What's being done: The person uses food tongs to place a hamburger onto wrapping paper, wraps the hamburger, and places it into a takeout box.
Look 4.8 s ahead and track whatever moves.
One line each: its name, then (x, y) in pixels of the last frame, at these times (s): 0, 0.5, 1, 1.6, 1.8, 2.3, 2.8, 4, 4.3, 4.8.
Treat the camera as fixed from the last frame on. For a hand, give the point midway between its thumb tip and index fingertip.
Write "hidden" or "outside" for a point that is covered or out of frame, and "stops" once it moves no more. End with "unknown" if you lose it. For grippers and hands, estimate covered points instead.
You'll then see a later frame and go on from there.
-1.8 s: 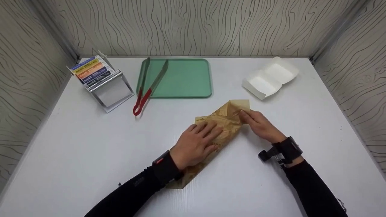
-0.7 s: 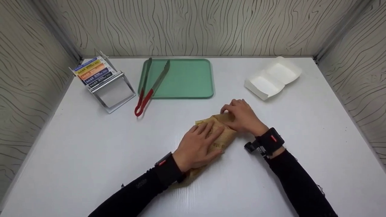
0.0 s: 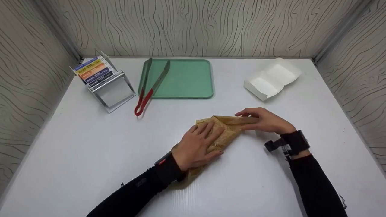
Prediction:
hamburger wrapped in brown paper: (214, 136) (214, 136) (214, 136) (214, 135) (214, 136) (211, 140) (209, 141) (207, 138) (206, 140) (203, 139)
left hand: (227, 145) (226, 144) (226, 143) (226, 143) (225, 141) (220, 137) (221, 136) (215, 132) (213, 130) (200, 141)
right hand: (242, 127) (246, 116) (244, 121) (237, 125) (237, 119) (223, 135) (221, 142) (217, 136) (216, 135) (219, 138)

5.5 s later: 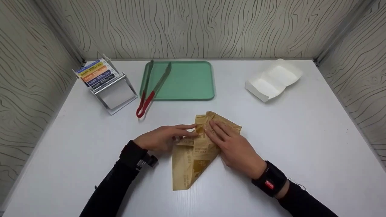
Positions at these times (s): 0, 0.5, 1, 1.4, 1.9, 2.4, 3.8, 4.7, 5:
hamburger wrapped in brown paper: (204, 140) (212, 138) (215, 138) (214, 137) (218, 133) (224, 129) (222, 128) (217, 129) (216, 130)
left hand: (191, 147) (203, 149) (208, 134) (209, 135) (209, 140) (218, 132) (211, 131) stops
right hand: (219, 143) (224, 141) (219, 152) (221, 147) (221, 146) (229, 140) (239, 131) (217, 135) (219, 136)

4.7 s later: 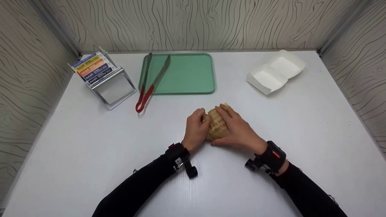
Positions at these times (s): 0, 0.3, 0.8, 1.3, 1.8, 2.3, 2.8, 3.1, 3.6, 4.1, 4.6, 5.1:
left hand: (211, 125) (211, 125) (220, 121) (226, 133) (224, 132) (224, 133) (223, 135) (222, 134) (221, 133) stops

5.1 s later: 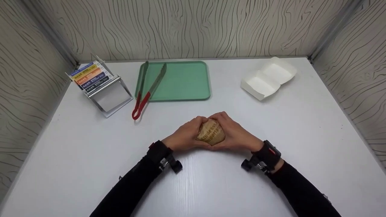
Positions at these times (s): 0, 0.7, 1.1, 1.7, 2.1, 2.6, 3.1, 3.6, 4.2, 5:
left hand: (214, 139) (206, 130) (184, 114) (109, 102) (113, 107) (115, 107) (115, 111) (116, 114) (110, 109) (98, 105)

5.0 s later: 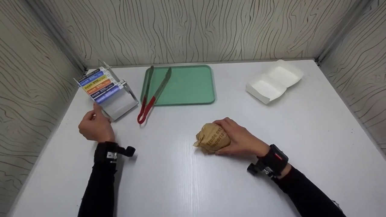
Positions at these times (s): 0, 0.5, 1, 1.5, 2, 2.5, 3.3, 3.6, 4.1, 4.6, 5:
blue sticker label: (108, 94) (108, 94) (108, 93) (134, 86) (205, 119) (211, 119) (211, 121) (211, 122) (211, 124) stops
left hand: (105, 111) (109, 106) (105, 103) (132, 90) (203, 115) (212, 117) (213, 125) (212, 126) (214, 123) (217, 126) (216, 129)

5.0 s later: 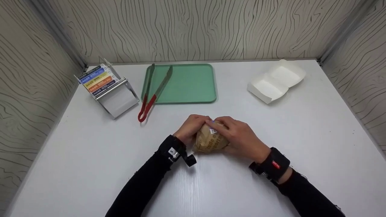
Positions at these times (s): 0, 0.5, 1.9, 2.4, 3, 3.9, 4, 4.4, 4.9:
hamburger wrapped in brown paper: (210, 137) (210, 138) (214, 136) (215, 137) (215, 138) (214, 138) (215, 138) (215, 138) (219, 138)
left hand: (217, 128) (216, 129) (219, 138) (220, 144) stops
right hand: (216, 140) (215, 141) (220, 140) (219, 139) (219, 139) (219, 140) (219, 140) (219, 141) (233, 117)

